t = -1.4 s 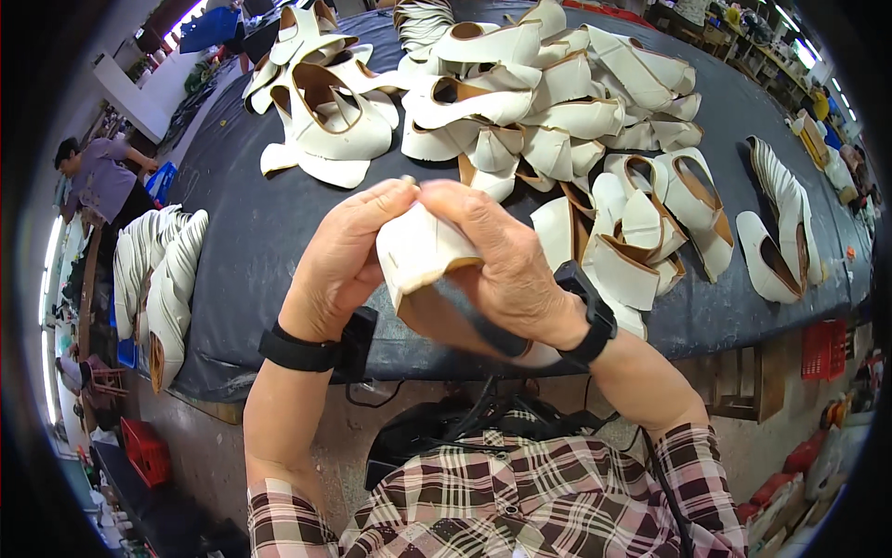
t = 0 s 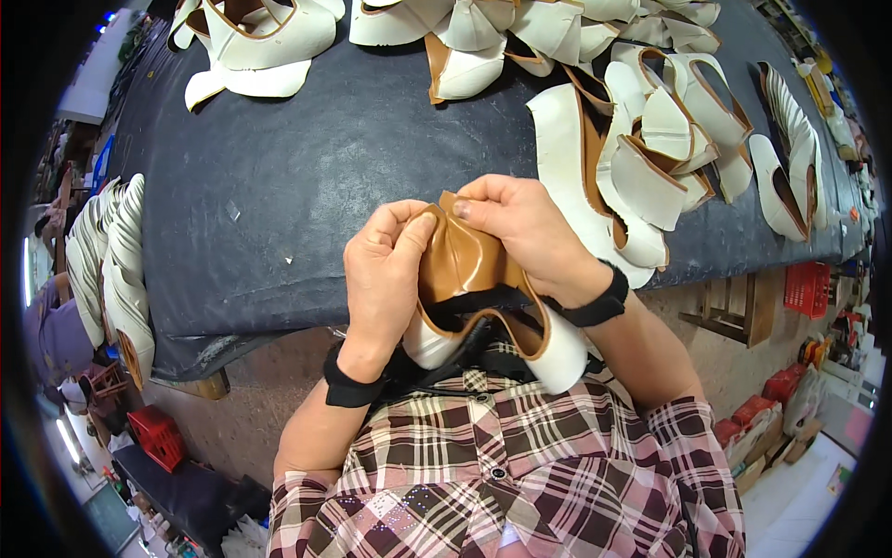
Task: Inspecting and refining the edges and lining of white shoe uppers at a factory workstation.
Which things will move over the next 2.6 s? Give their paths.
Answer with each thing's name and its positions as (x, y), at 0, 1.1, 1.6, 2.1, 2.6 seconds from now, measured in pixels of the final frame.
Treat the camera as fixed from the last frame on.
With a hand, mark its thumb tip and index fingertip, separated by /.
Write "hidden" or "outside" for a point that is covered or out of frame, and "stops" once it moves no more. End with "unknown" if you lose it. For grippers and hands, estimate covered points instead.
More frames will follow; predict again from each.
white shoe upper with tan lining: (474, 286) (484, 291) (484, 280) (480, 279) (509, 293)
left hand: (426, 219)/(432, 215) (447, 235)/(453, 230) (441, 234)/(444, 227) (448, 235)/(449, 228) (473, 240)/(477, 251)
right hand: (458, 205)/(446, 211) (469, 226)/(464, 217) (467, 221)/(475, 211) (468, 220)/(475, 214) (503, 245)/(496, 225)

